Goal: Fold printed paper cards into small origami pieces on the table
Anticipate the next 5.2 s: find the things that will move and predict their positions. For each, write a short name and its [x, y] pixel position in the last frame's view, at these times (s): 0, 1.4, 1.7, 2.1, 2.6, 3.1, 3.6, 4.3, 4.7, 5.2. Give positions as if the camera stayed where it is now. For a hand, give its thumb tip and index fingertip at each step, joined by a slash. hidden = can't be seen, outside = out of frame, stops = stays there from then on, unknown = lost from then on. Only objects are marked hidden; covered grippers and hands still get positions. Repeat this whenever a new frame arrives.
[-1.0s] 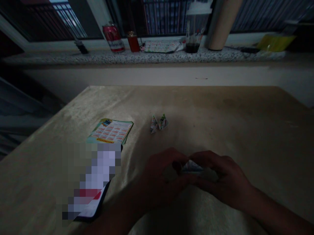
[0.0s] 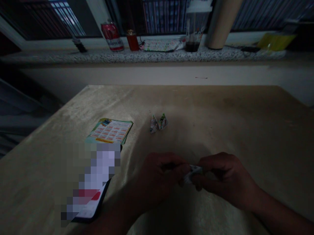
left hand: [188, 168]/[190, 175] [194, 170]/[194, 181] [196, 174]/[192, 185] [193, 171]/[187, 189] [194, 174]/[186, 192] [197, 183]/[185, 195] [196, 180]/[182, 179] [191, 172]/[187, 184] [191, 170]/[189, 170] [193, 169]/[190, 174]
right hand: [191, 180]/[195, 186] [196, 174]/[196, 186] [196, 179]/[206, 200] [194, 180]/[205, 198] [193, 184]/[209, 204] [198, 183]/[207, 201] [199, 166]/[199, 179] [199, 172]/[196, 176] [199, 172]/[195, 175] [196, 174]/[195, 178]

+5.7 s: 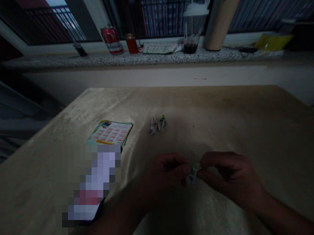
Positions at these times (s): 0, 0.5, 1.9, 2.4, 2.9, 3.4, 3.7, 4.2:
small folded paper origami piece: [193, 173] [193, 175] [186, 157] [185, 158] [190, 163] [195, 174] [200, 178] [196, 179]
left hand: [192, 170]/[189, 175] [191, 172]/[190, 178] [172, 155]/[178, 154] [178, 163]/[179, 162] [184, 164]/[184, 165] [190, 177]/[191, 179] [190, 180]/[192, 184] [190, 181]/[192, 184]
right hand: [196, 173]/[200, 178] [196, 175]/[197, 183] [198, 155]/[195, 158] [193, 164]/[190, 161] [192, 167]/[188, 163] [197, 178]/[190, 181] [198, 181]/[192, 185] [201, 183]/[196, 186]

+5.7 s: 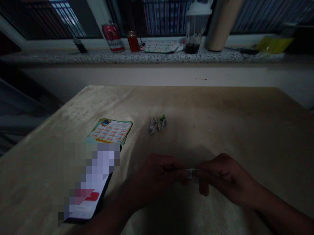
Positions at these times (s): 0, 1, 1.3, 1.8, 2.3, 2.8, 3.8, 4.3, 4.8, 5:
small folded paper origami piece: [190, 173] [195, 159] [189, 161] [187, 164] [186, 161] [186, 158] [180, 140] [171, 125] stops
left hand: [188, 175]/[188, 180] [191, 173]/[192, 168] [186, 167]/[190, 169] [186, 166]/[188, 167] [182, 155]/[187, 157] [182, 160]/[186, 159] [175, 149]/[174, 144] [176, 155]/[175, 146] [147, 159]/[149, 153] [111, 151]/[116, 145]
right hand: [195, 175]/[197, 193] [193, 168]/[197, 178] [191, 166]/[197, 177] [192, 165]/[197, 175] [193, 166]/[189, 158] [188, 167]/[187, 162] [182, 140]/[180, 141] [176, 125]/[177, 126] [145, 129]/[143, 128] [128, 138]/[128, 138]

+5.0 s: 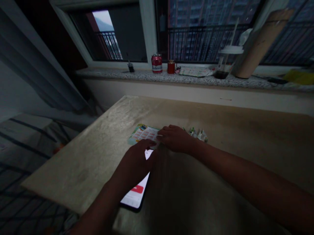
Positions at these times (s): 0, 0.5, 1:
green-edged printed paper card: [146, 135] [148, 137] [193, 140]
left hand: [156, 150]/[157, 146] [147, 148]/[147, 146] [170, 148]/[170, 140]
right hand: [163, 142]/[160, 142] [163, 143]/[166, 145] [208, 143]/[208, 148]

